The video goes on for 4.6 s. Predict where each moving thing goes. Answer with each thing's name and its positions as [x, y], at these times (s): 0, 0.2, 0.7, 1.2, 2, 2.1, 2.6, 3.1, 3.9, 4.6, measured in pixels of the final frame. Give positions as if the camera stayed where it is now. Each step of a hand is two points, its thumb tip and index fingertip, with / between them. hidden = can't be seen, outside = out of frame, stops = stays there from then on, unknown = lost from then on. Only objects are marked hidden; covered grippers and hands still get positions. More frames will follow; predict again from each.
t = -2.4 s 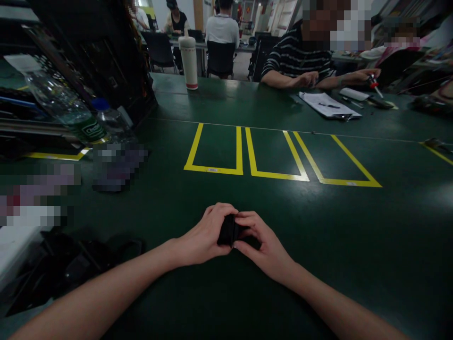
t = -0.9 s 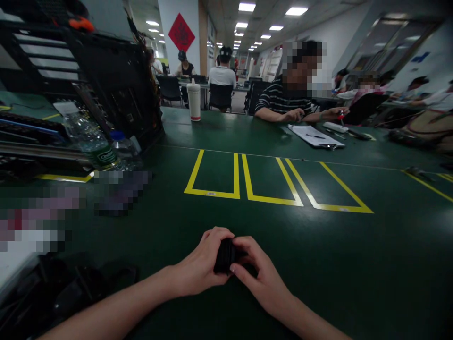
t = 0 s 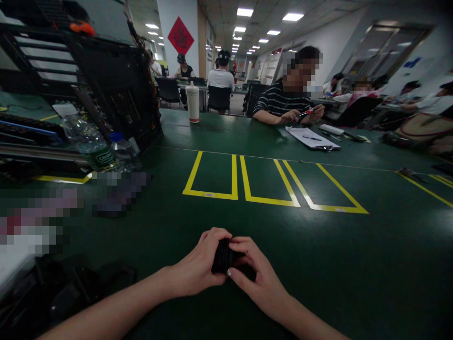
small black plastic device: [222, 257] [222, 257] [222, 257] [222, 256] [222, 257] [222, 257] [222, 257] [223, 257] [221, 268] [219, 278]
left hand: [222, 275]/[234, 238] [224, 274]/[233, 238] [222, 275]/[233, 238] [221, 277]/[233, 238] [223, 275]/[233, 239] [224, 275]/[234, 239] [224, 275]/[234, 239] [224, 275]/[234, 239] [225, 286]/[234, 250] [225, 300]/[235, 261]
right hand: [232, 272]/[229, 252] [233, 267]/[229, 253] [232, 272]/[229, 254] [232, 272]/[229, 252] [233, 270]/[230, 253] [233, 268]/[230, 249] [233, 269]/[229, 253] [232, 273]/[228, 251] [230, 275]/[229, 257] [228, 284]/[227, 264]

